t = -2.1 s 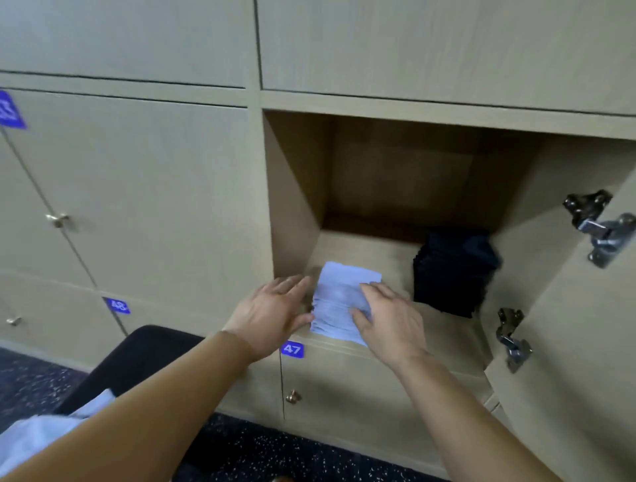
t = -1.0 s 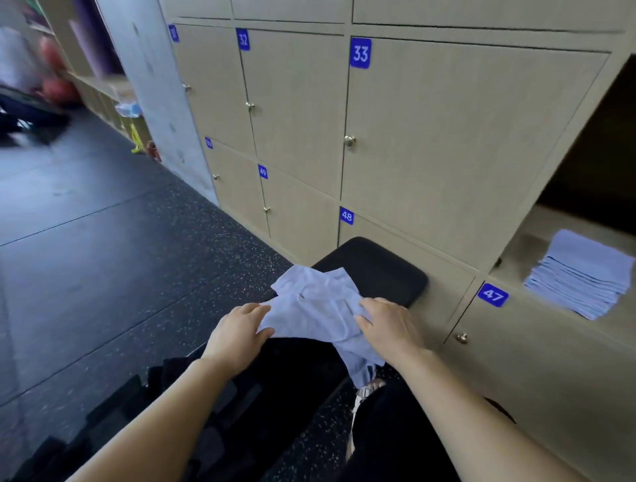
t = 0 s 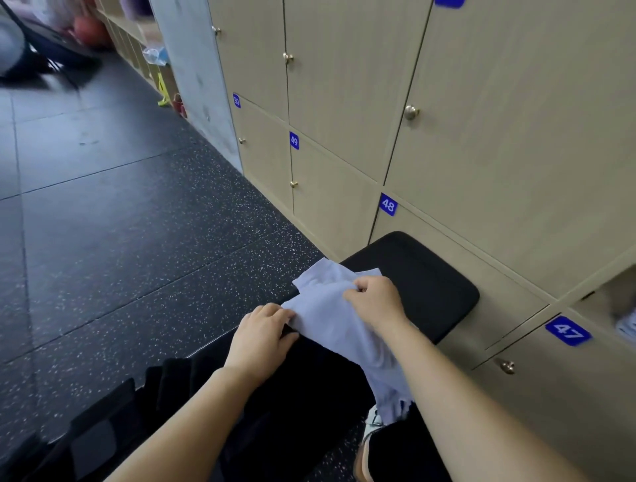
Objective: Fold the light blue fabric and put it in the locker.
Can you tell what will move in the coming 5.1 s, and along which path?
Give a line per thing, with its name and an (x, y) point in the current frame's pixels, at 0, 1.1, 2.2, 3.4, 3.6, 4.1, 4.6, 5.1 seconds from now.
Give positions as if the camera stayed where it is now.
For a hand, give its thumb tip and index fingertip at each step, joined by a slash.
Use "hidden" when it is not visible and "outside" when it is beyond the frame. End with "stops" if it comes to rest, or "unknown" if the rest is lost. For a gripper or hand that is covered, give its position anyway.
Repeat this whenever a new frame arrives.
light blue fabric sleeve: (328, 320) (506, 243) (568, 212) outside outside outside outside outside
left hand: (299, 329)/(297, 312) (465, 134)/(428, 198) (547, 204)/(457, 131) outside outside outside outside outside
right hand: (354, 296)/(365, 302) (615, 169)/(610, 200) (615, 258)/(587, 239) outside outside outside outside outside

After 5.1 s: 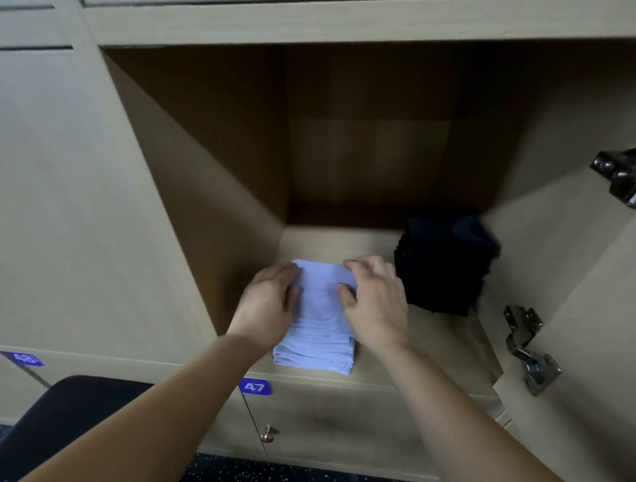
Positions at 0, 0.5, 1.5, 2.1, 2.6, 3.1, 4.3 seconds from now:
left hand: (295, 284)/(293, 262) (311, 300)/(304, 272) outside outside outside outside unknown
right hand: (340, 279)/(347, 255) (321, 305)/(336, 273) outside/(113, 406) outside outside outside unknown

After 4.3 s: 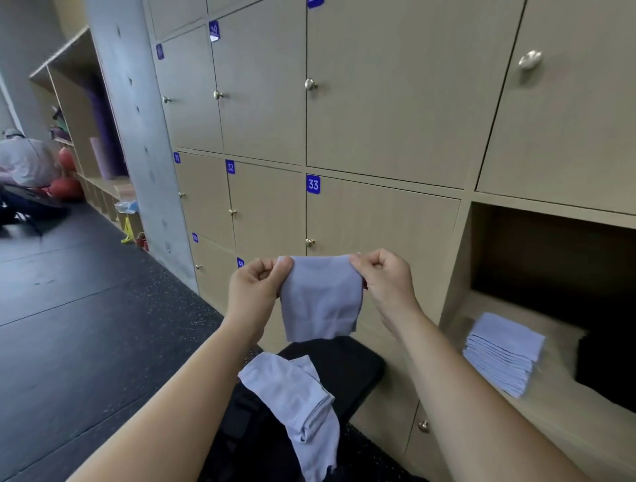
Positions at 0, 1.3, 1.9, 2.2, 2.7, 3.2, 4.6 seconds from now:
light blue fabric sleeve: (321, 297) (405, 318) (491, 362) (504, 358) (508, 328) stops
left hand: (289, 257)/(286, 275) (393, 299)/(391, 319) (475, 344)/(476, 356) (486, 340)/(481, 352) (498, 308)/(496, 312) (491, 319)/(487, 321) (483, 329)/(476, 305)
right hand: (350, 256)/(359, 268) (434, 297)/(451, 324) (530, 369)/(563, 390) (538, 363)/(565, 379) (534, 327)/(539, 334) (528, 334)/(535, 340) (523, 333)/(533, 322)

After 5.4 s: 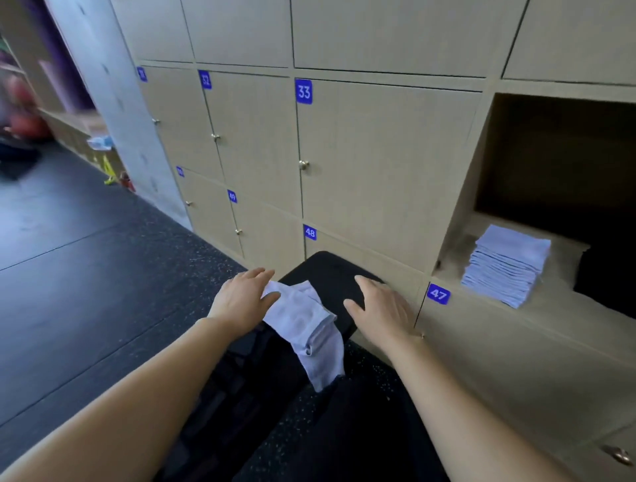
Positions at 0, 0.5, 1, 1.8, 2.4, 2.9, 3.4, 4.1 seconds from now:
light blue fabric sleeve: (295, 313) (295, 313) (295, 313) (288, 304) (295, 261) (305, 239) (333, 252) (425, 235)
left hand: (275, 290)/(272, 269) (262, 314)/(258, 319) (272, 313)/(266, 322) (262, 300)/(260, 307) (265, 264)/(267, 259) (266, 218)/(266, 217) (307, 216)/(308, 211) (410, 230)/(395, 234)
right hand: (348, 294)/(357, 274) (308, 295)/(317, 295) (298, 295)/(303, 293) (312, 279)/(309, 288) (327, 235)/(323, 235) (349, 201)/(347, 205) (345, 222)/(348, 229) (445, 223)/(478, 246)

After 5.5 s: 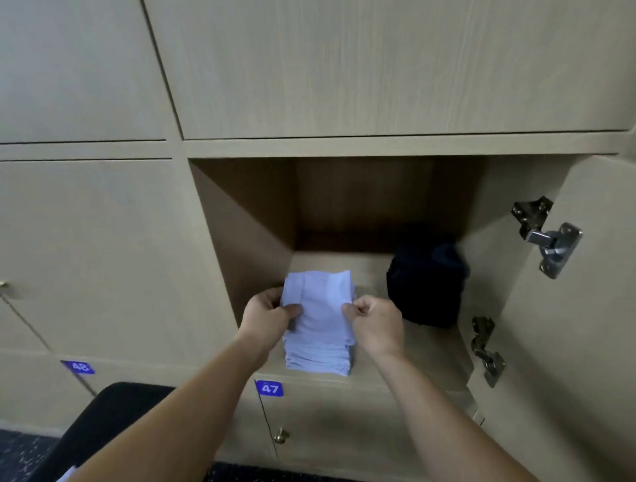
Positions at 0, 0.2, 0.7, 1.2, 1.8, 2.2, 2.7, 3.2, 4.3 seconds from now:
light blue fabric sleeve: (319, 305) (320, 287) (323, 298) stops
left hand: (297, 309)/(302, 298) (300, 287)/(302, 279) (305, 300)/(304, 286) (312, 299)/(311, 280) (307, 311)/(298, 288) (246, 360)/(234, 315) outside outside outside
right hand: (347, 305)/(349, 319) (345, 285)/(346, 296) (348, 298)/(349, 304) (323, 304)/(333, 280) (334, 299)/(333, 279) (301, 334)/(312, 317) outside/(128, 473) outside outside

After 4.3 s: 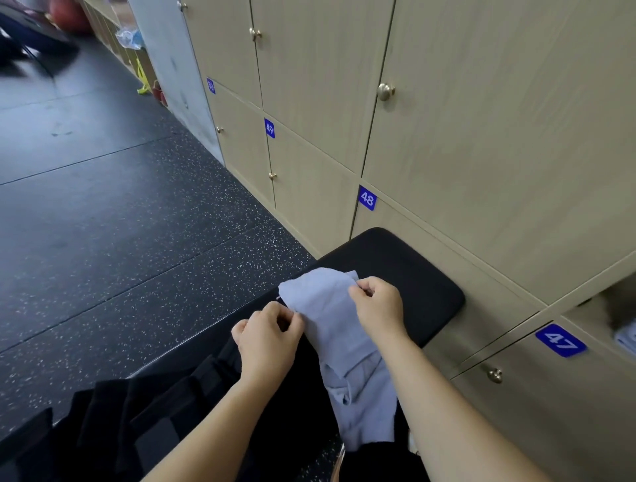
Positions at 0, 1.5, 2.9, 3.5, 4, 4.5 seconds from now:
light blue fabric sleeve: (330, 318) (514, 394) outside outside outside outside
left hand: (297, 311)/(295, 323) (457, 274)/(438, 315) outside outside outside outside
right hand: (356, 288)/(354, 298) (586, 357)/(623, 402) outside outside outside outside

